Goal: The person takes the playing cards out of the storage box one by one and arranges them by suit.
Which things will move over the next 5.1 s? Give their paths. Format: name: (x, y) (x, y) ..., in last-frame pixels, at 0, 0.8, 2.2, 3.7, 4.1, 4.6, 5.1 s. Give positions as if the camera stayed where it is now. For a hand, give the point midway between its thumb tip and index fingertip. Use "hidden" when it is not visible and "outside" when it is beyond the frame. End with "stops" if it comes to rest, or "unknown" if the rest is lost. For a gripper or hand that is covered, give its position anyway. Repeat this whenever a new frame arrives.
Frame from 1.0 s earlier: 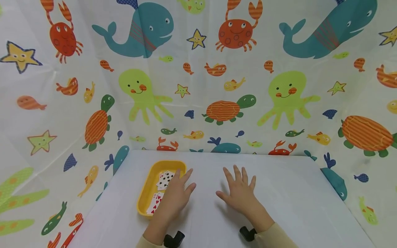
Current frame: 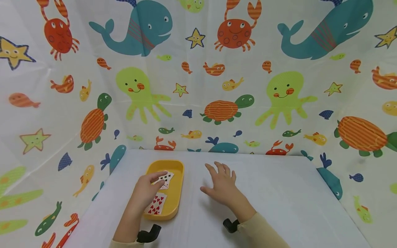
left hand: (161, 178) (136, 182) (138, 188) stops
right hand: (200, 177) (186, 177) (170, 176) (152, 177) (152, 177) (154, 178) (155, 180)

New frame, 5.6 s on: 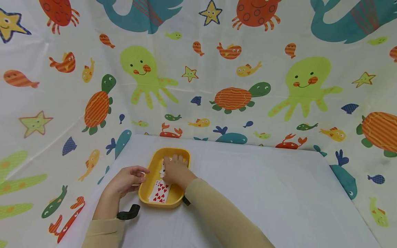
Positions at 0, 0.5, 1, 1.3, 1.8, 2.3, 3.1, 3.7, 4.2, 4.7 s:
eight of spades card: (163, 169) (163, 170) (163, 169) (162, 169) (162, 168) (161, 167) (162, 165) (169, 163) (177, 162) (189, 162)
right hand: (160, 170) (158, 170) (158, 170) (158, 168) (157, 167) (154, 166) (154, 164) (161, 163) (169, 163) (182, 162)

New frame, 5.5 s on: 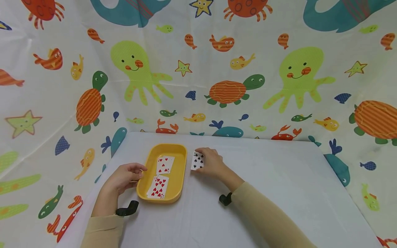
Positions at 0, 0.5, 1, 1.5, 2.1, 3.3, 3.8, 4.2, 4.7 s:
right hand: (191, 161) (194, 163) (192, 163) (191, 163) (189, 159) (175, 157) (164, 162) (156, 164) (151, 167)

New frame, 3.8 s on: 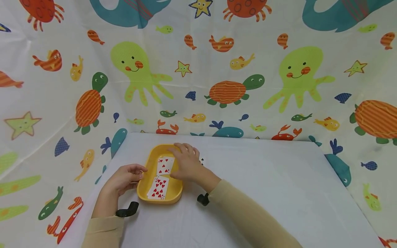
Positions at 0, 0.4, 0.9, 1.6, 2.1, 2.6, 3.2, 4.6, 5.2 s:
six of hearts card: (165, 166) (165, 166) (165, 166) (165, 166) (165, 166) (158, 167) (158, 168) (156, 167) (155, 164)
right hand: (164, 162) (157, 165) (152, 167) (151, 167) (153, 168) (155, 168) (155, 169) (153, 166) (150, 164)

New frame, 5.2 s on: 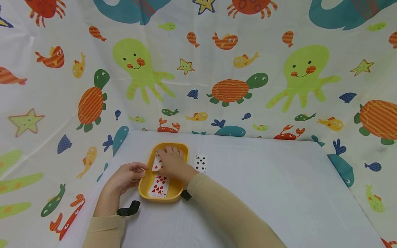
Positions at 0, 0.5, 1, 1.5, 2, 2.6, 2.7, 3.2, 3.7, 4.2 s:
six of hearts card: (158, 163) (158, 161) (161, 161) (165, 161) (170, 162) (179, 162) (181, 162) (191, 160) (197, 159) (205, 161)
right hand: (152, 162) (152, 161) (154, 161) (157, 161) (163, 162) (172, 162) (174, 162) (184, 160) (192, 159) (200, 160)

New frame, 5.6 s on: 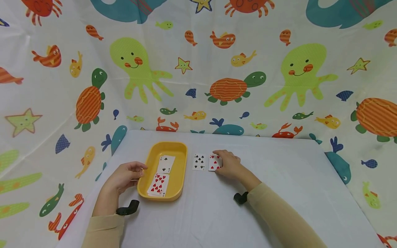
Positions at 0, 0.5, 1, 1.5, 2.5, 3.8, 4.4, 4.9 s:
right hand: (210, 162) (210, 162) (209, 160) (205, 159) (181, 158) (153, 165) stops

